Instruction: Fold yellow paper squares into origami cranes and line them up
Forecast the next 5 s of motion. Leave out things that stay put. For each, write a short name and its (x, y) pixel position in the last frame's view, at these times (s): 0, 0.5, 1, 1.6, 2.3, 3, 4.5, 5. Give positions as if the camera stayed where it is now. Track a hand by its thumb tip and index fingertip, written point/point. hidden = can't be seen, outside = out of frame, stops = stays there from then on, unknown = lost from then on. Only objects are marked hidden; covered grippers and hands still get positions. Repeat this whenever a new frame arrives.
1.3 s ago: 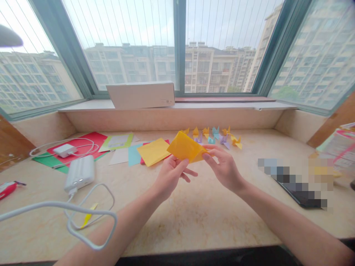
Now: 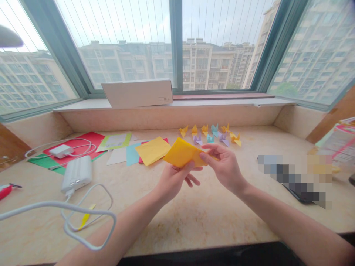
folded yellow origami paper: (184, 154) (179, 148) (177, 149) (177, 152) (175, 153) (173, 155) (201, 159) (195, 153)
left hand: (197, 162)/(200, 160) (187, 155)/(191, 156) (188, 155)/(191, 156) (187, 155)/(190, 158) (185, 156)/(191, 158) (184, 156)/(190, 160) (186, 159)/(194, 152) (188, 158)/(190, 151)
right hand: (201, 154)/(201, 148) (202, 157)/(204, 150) (203, 151)/(205, 146) (204, 151)/(207, 149) (203, 153)/(204, 152) (204, 153)/(202, 153) (199, 157)/(197, 150) (199, 166)/(193, 166)

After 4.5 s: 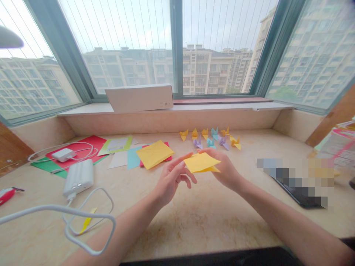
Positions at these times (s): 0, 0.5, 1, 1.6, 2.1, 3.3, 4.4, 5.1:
folded yellow origami paper: (201, 163) (196, 156) (195, 151) (193, 153) (187, 152) (202, 171) (198, 163) (191, 166)
left hand: (186, 162)/(194, 156) (188, 161)/(190, 154) (194, 167)/(191, 159) (194, 163)/(197, 166) (189, 159)/(192, 167) (199, 171)/(195, 185) (193, 164)/(194, 183) (189, 162)/(187, 163)
right hand: (199, 161)/(197, 154) (199, 169)/(194, 169) (199, 159)/(198, 158) (201, 157)/(202, 152) (199, 157)/(198, 159) (199, 158)/(196, 159) (197, 161)/(195, 166) (194, 166)/(184, 161)

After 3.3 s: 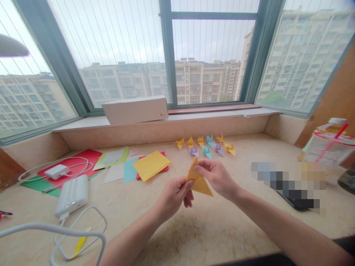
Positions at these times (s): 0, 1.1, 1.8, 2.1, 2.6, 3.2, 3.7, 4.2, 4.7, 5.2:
folded yellow origami paper: (198, 180) (194, 172) (187, 175) (189, 176) (187, 177) (189, 175) (187, 180) (188, 181) (190, 174) (190, 178)
left hand: (195, 180)/(193, 195) (188, 173)/(191, 193) (185, 171)/(184, 173) (188, 174)/(187, 171) (190, 176)/(187, 172) (191, 180)/(185, 162) (188, 181)/(188, 166) (189, 180)/(188, 166) (185, 172)/(186, 165) (191, 175)/(188, 179)
right hand: (194, 167)/(191, 168) (193, 170)/(191, 176) (189, 175)/(180, 171) (189, 177)/(184, 167) (190, 175)/(185, 167) (196, 175)/(186, 168) (194, 178)/(185, 171) (198, 176)/(187, 171) (200, 170)/(190, 168) (193, 173)/(192, 160)

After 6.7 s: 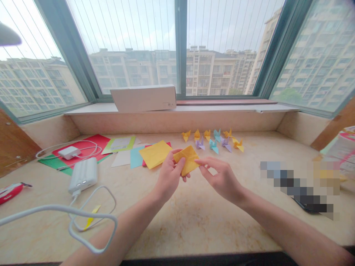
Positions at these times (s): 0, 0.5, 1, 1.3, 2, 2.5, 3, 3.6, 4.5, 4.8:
folded yellow origami paper: (187, 160) (186, 158) (189, 163) (191, 164) (192, 158) (192, 158) (197, 160) (199, 157) (202, 155) (203, 154)
left hand: (187, 157)/(183, 152) (189, 159)/(185, 152) (188, 157)/(188, 164) (188, 159)/(186, 167) (195, 163)/(190, 163) (193, 160)/(194, 166) (197, 165)/(198, 169) (198, 167)/(201, 177) (198, 165)/(202, 174) (200, 166)/(202, 174)
right hand: (202, 167)/(194, 162) (199, 168)/(193, 165) (197, 175)/(191, 173) (199, 177)/(193, 175) (204, 160)/(201, 161) (203, 167)/(198, 164) (199, 168)/(196, 171) (201, 162)/(197, 159) (205, 159)/(207, 154) (206, 158)/(208, 153)

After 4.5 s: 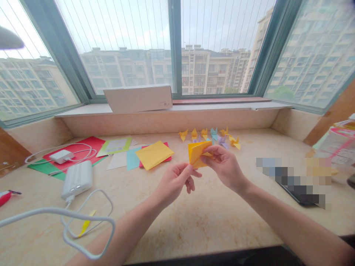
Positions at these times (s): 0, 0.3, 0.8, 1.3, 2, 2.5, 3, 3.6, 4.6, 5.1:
folded yellow origami paper: (199, 154) (200, 154) (198, 156) (199, 154) (199, 154) (200, 156) (200, 162) (202, 167) (201, 168) (195, 165)
left hand: (195, 164)/(199, 174) (197, 166)/(199, 174) (198, 167)/(200, 176) (195, 165)/(198, 173) (195, 163)/(197, 174) (196, 165)/(197, 174) (197, 168)/(197, 178) (194, 165)/(193, 162) (195, 163)/(195, 160) (192, 163)/(192, 173)
right hand: (202, 159)/(204, 153) (203, 157)/(205, 152) (201, 160)/(203, 155) (205, 153)/(210, 146) (205, 153)/(210, 138) (204, 153)/(206, 139) (200, 162)/(199, 152) (199, 163)/(196, 161) (204, 164)/(204, 170) (201, 159)/(197, 149)

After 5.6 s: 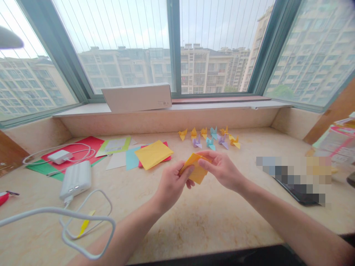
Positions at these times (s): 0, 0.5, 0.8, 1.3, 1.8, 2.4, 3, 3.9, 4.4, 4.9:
folded yellow origami paper: (195, 168) (194, 166) (198, 165) (197, 161) (194, 163) (193, 171) (195, 174) (200, 172) (198, 173) (192, 162)
left hand: (196, 166)/(194, 175) (194, 164)/(193, 173) (198, 168)/(199, 175) (198, 168)/(200, 172) (200, 172)/(202, 174) (196, 166)/(195, 174) (189, 162)/(192, 169) (195, 164)/(194, 172) (198, 169)/(194, 175) (188, 160)/(187, 168)
right hand: (198, 161)/(194, 156) (197, 164)/(194, 160) (198, 160)/(200, 154) (200, 157)/(200, 153) (204, 160)/(197, 157) (200, 165)/(194, 163) (200, 166)/(193, 166) (201, 159)/(197, 158) (198, 160)/(195, 163) (194, 168)/(190, 161)

